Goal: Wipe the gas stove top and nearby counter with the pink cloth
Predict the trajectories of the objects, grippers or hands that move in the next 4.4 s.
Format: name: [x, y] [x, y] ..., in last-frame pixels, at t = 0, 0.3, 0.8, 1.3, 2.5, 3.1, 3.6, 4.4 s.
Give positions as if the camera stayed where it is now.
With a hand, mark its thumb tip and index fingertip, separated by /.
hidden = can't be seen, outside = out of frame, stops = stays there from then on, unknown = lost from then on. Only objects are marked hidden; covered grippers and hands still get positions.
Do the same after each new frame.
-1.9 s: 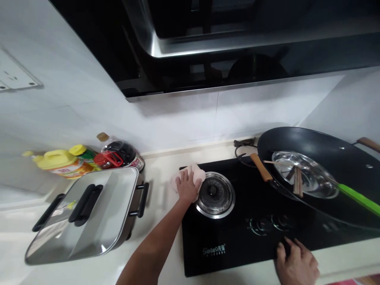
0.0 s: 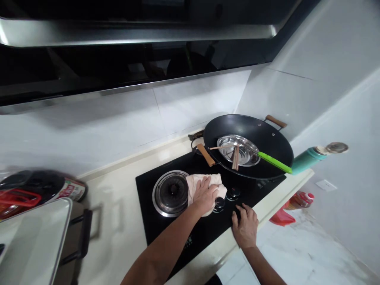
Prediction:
pink cloth: [205, 190] [199, 211] [194, 249] [190, 251] [231, 222] [207, 243] [190, 212] [203, 186]
left hand: [217, 191]/[218, 186] [208, 217]/[209, 205] [186, 261]/[191, 239] [116, 283]/[115, 265] [117, 281]/[115, 264] [118, 282]/[117, 266] stops
right hand: [234, 212]/[236, 206] [234, 213]/[236, 207] [234, 212]/[237, 207] [212, 224]/[208, 216] [219, 200]/[217, 191] [201, 258]/[194, 241] [184, 212]/[181, 206] [215, 193]/[210, 187]

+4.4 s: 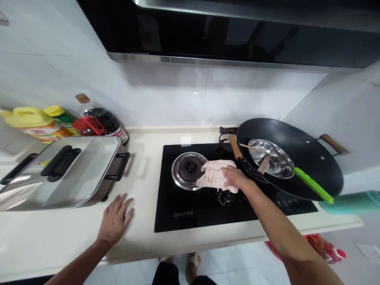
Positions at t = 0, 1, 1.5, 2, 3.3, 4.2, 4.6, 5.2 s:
pink cloth: [217, 175] [231, 172] [244, 189] [260, 210] [173, 208] [204, 199] [219, 177] [207, 152]
right hand: [226, 186]/[224, 179] [249, 186]/[241, 181] unknown

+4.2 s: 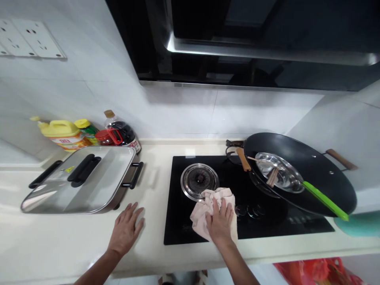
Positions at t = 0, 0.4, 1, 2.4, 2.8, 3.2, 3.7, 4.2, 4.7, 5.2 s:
pink cloth: [214, 212] [227, 189] [215, 163] [150, 209] [160, 182] [157, 171] [146, 213] [176, 204] [177, 172] [206, 161]
left hand: [141, 220]/[142, 210] [141, 220]/[142, 210] [141, 221]/[143, 211] [137, 223]/[133, 208] [141, 224]/[135, 208] [141, 225]/[135, 209] [146, 228]/[135, 209] [142, 224]/[138, 207] stops
right hand: [210, 211]/[213, 198] [223, 182]/[229, 179] [212, 160]/[212, 153] [144, 205]/[140, 197] [161, 167]/[160, 160] [153, 180]/[152, 170] [141, 224]/[134, 218] [171, 210]/[167, 199] [172, 171]/[173, 165] [204, 159]/[203, 156]

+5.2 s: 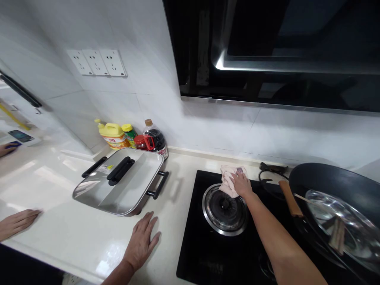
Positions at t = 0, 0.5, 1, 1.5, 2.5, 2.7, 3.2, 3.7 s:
pink cloth: [233, 180] [248, 203] [238, 244] [202, 241] [197, 255] [219, 254] [191, 232] [174, 226]
right hand: [231, 178]/[231, 174] [248, 202]/[245, 194] [236, 240]/[237, 228] [197, 238]/[198, 224] [186, 258]/[185, 240] [210, 270]/[208, 254] [182, 228]/[182, 219] [202, 236]/[199, 229]

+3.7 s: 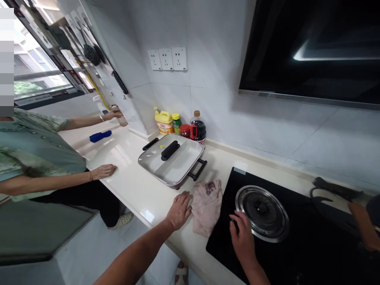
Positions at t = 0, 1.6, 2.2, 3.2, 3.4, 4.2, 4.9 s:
pink cloth: [207, 207] hidden [149, 202] [182, 211] [195, 188] [206, 208] [149, 202]
right hand: [233, 224]/[231, 218] [248, 238]/[249, 232] [249, 240]/[250, 234] [247, 236]/[248, 231] [247, 236]/[247, 230] [249, 235]/[248, 229] [249, 237]/[250, 232]

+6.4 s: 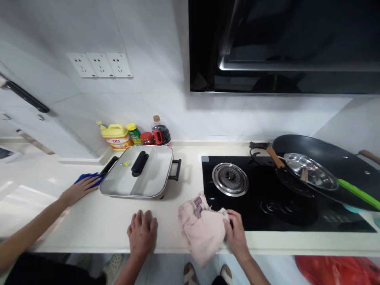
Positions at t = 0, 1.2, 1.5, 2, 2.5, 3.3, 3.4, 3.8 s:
pink cloth: [202, 228] [204, 182] [223, 198] [225, 206] [223, 207] [201, 226] [207, 229] [271, 232]
right hand: [226, 220]/[224, 220] [194, 191]/[199, 181] [217, 203]/[221, 198] [219, 212]/[223, 207] [229, 215]/[229, 200] [197, 246]/[199, 231] [204, 251]/[205, 234] [268, 245]/[270, 235]

